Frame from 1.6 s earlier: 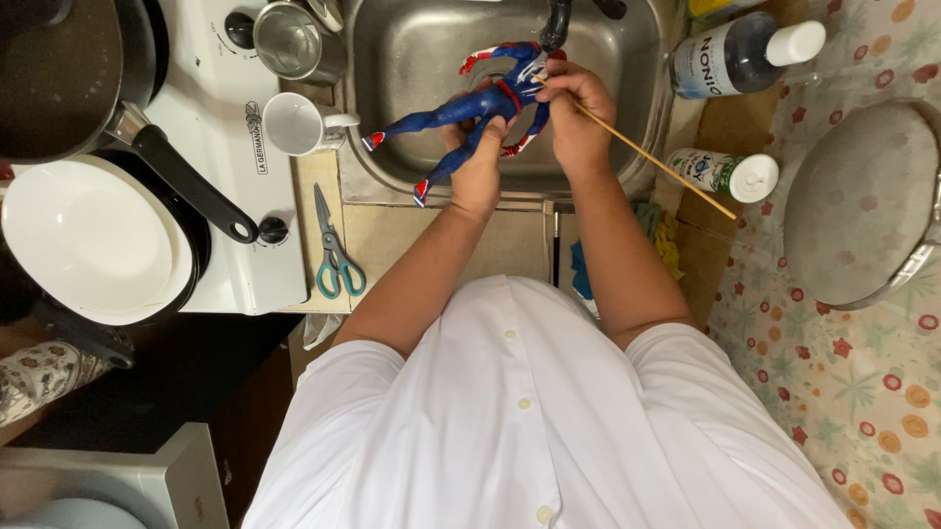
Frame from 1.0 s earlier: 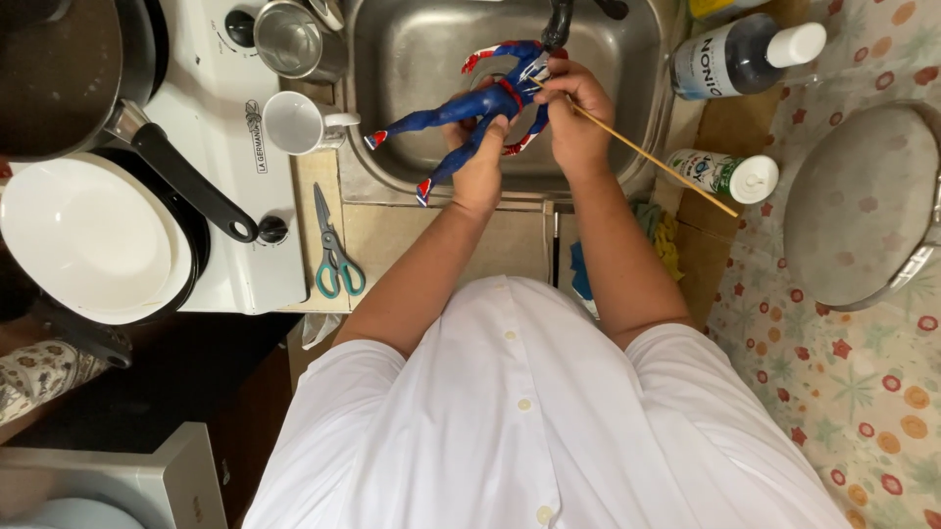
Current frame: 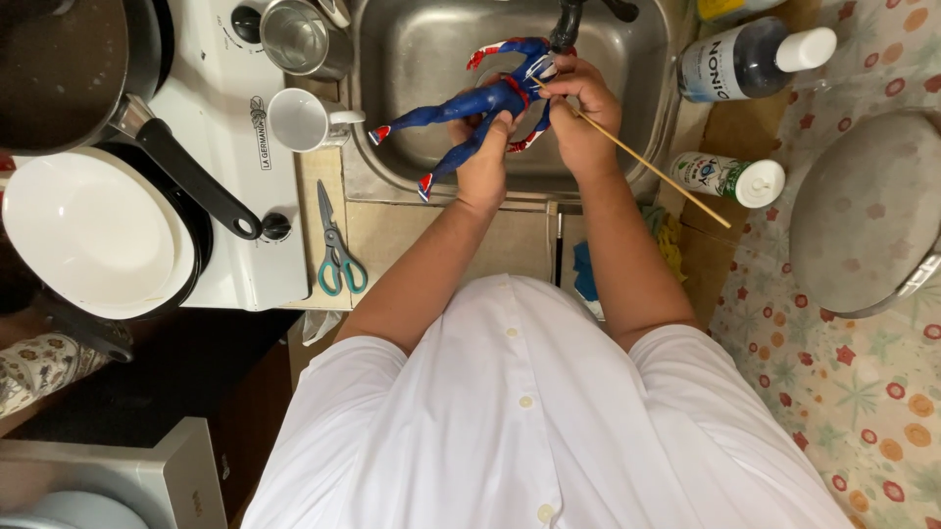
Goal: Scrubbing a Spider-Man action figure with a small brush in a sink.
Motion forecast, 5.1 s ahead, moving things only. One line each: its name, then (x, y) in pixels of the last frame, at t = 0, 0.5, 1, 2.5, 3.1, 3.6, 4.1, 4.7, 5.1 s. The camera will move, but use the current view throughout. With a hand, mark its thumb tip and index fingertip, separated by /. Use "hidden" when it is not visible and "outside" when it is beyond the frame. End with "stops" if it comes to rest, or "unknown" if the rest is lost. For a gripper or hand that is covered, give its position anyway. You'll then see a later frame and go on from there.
long thin wooden stick brush: (632, 153) (644, 153) (637, 151) (641, 149) (643, 149) (643, 149) (647, 143) stops

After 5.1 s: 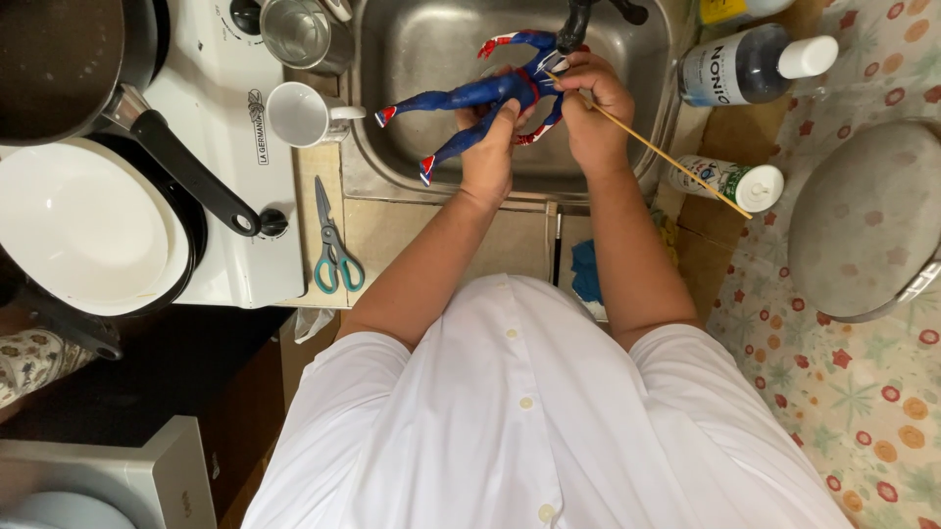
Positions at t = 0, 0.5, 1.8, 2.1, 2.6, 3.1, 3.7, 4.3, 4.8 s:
left hand: (513, 102)/(491, 80) (515, 101)/(492, 79) (515, 101)/(494, 81) (515, 102)/(491, 82) (515, 100)/(494, 80) (514, 102)/(494, 81) (515, 102)/(493, 82) (506, 108)/(484, 89) (498, 115)/(474, 87)

